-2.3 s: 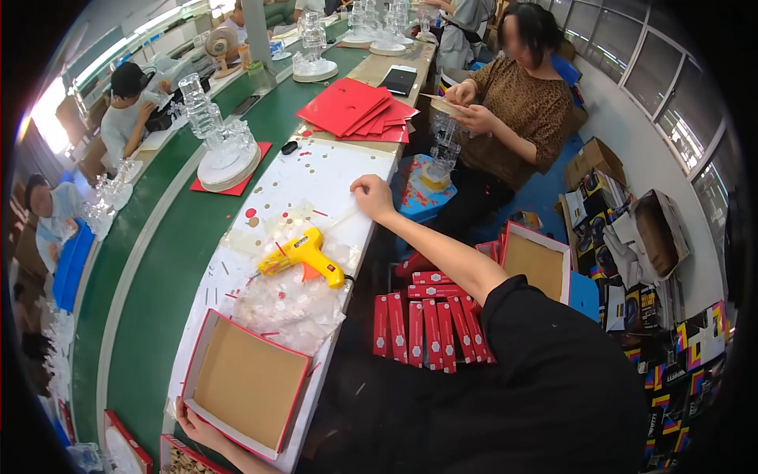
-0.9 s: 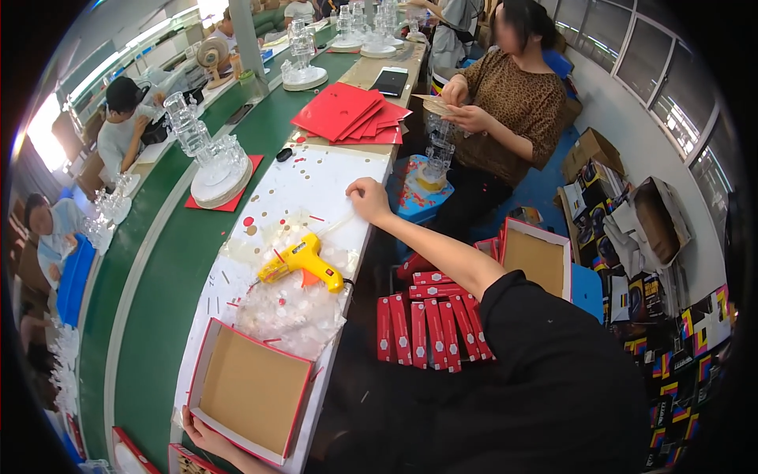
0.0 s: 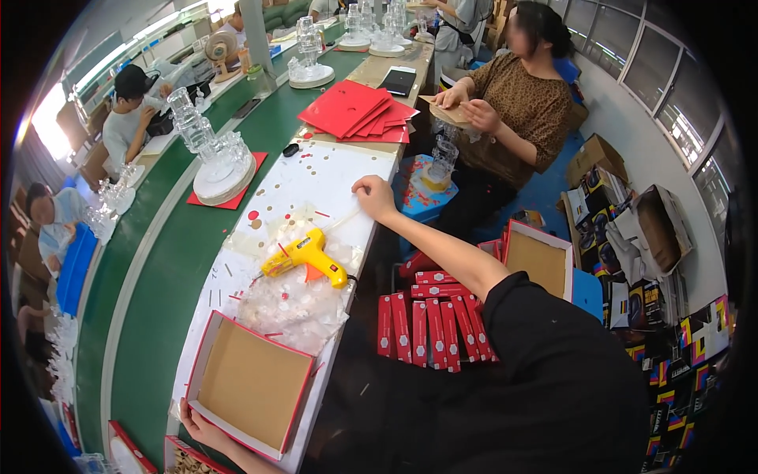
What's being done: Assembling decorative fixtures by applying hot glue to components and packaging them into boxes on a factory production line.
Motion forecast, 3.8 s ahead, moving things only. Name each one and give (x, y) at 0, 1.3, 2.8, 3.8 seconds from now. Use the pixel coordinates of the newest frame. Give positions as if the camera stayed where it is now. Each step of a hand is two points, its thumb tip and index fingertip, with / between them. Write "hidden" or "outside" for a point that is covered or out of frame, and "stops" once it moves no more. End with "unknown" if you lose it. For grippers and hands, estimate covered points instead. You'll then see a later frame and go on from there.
yellow hot glue gun: (307, 252) (304, 244) (240, 336) (239, 342)
left hand: (191, 411)/(185, 398) (193, 399)/(187, 390) (193, 398)/(188, 388) (195, 391)/(190, 382)
right hand: (363, 188)/(359, 191) (316, 271)/(336, 252) (261, 385)/(244, 365) (251, 381)/(250, 374)

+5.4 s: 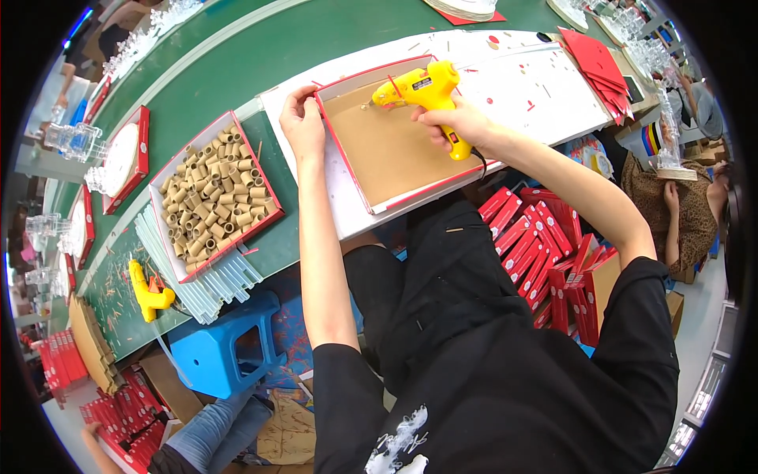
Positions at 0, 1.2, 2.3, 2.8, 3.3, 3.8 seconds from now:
yellow hot glue gun: (426, 90) (479, 80) (478, 116) (445, 159) (453, 160) (521, 138)
right hand: (423, 120)/(419, 118) (471, 104)/(468, 105) (484, 141)/(481, 140) (454, 192)/(450, 186) (462, 192)/(461, 192) (525, 173)/(514, 165)

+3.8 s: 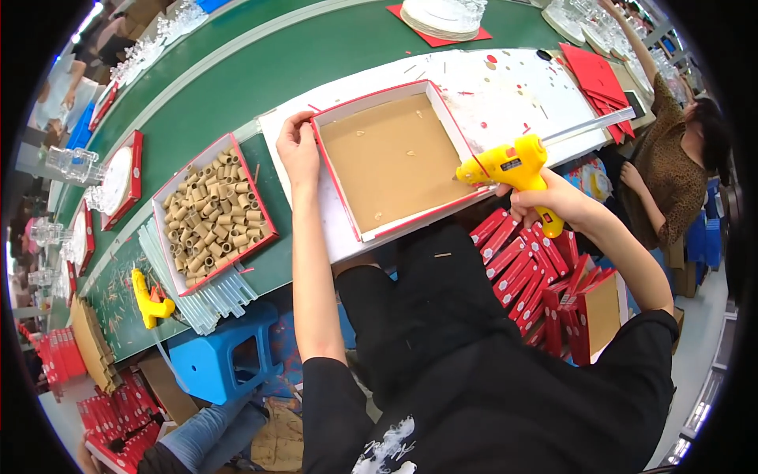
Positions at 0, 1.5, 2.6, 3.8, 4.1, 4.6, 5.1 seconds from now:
yellow hot glue gun: (514, 165) (577, 91) (553, 128) stops
shallow red cardboard box: (393, 159) (414, 163) stops
clear ornament on round white base and red card: (444, 14) (444, 14) (444, 14) (379, 89) (381, 111) (322, 137) (405, 117)
left hand: (307, 124)/(312, 113) (305, 129)/(311, 122) (393, 4)/outside (292, 62)/(304, 36) (349, 104)/(331, 76) (290, 144)/(289, 129) (348, 119)/(364, 113)
right hand: (514, 202)/(505, 193) (538, 110)/(526, 119) (566, 115)/(568, 112) (568, 105)/(568, 105) (569, 109)/(568, 109) (548, 102)/(548, 99) (560, 103)/(562, 99)

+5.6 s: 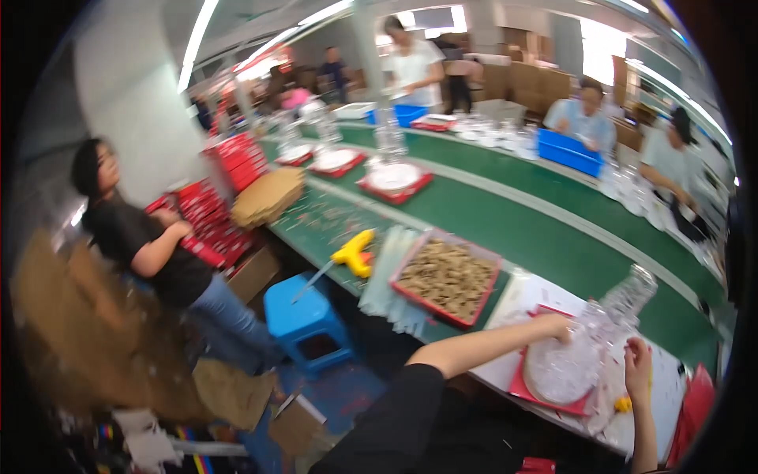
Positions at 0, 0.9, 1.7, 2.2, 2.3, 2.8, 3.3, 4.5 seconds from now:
shallow red cardboard box: (559, 367) (559, 367) (568, 368) (570, 368) (570, 368) (555, 364) (514, 443) (550, 355)
clear ornament on round white base and red card: (583, 344) (598, 362) (591, 346) (591, 346) (591, 346) (594, 370) (563, 466) (578, 329)
left hand: (566, 346)/(568, 337) (584, 359)/(580, 348) (517, 400)/(523, 391) (522, 407)/(525, 403) (526, 406)/(530, 400) (492, 408)/(499, 395) unknown
right hand: (635, 354)/(635, 347) (617, 370)/(617, 358) (580, 426)/(583, 412) (626, 402)/(625, 388) (649, 366)/(660, 339) (630, 378)/(654, 338) unknown

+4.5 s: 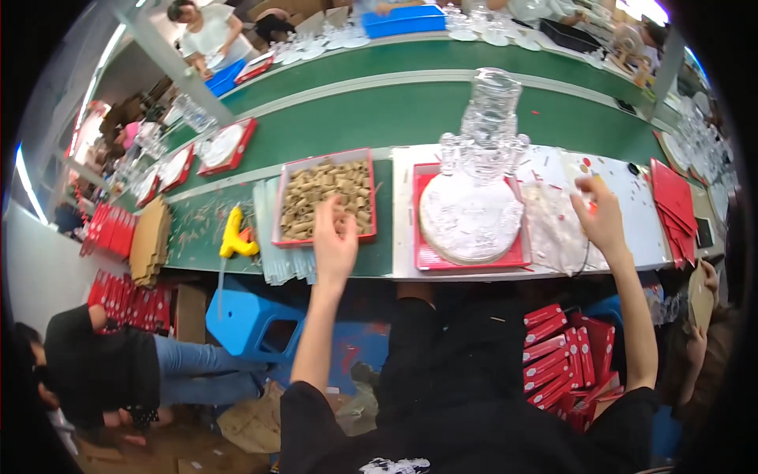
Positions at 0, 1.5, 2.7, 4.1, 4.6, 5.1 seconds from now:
yellow hot glue gun: (589, 201) (585, 255) (539, 269) (530, 287) (577, 272) (577, 298)
small brown cardboard tube: hidden (427, 310) (409, 289) hidden (384, 315) (469, 282)
left hand: (350, 217)/(342, 200) (422, 311)/(423, 299) (414, 297)/(411, 281) (401, 310)/(410, 306) (378, 313)/(377, 305) (464, 282)/(463, 272)
right hand: (577, 195)/(582, 185) (574, 283)/(575, 258) (588, 315)/(575, 295) (544, 307)/(528, 276) (550, 330)/(537, 315) (551, 355)/(538, 343)

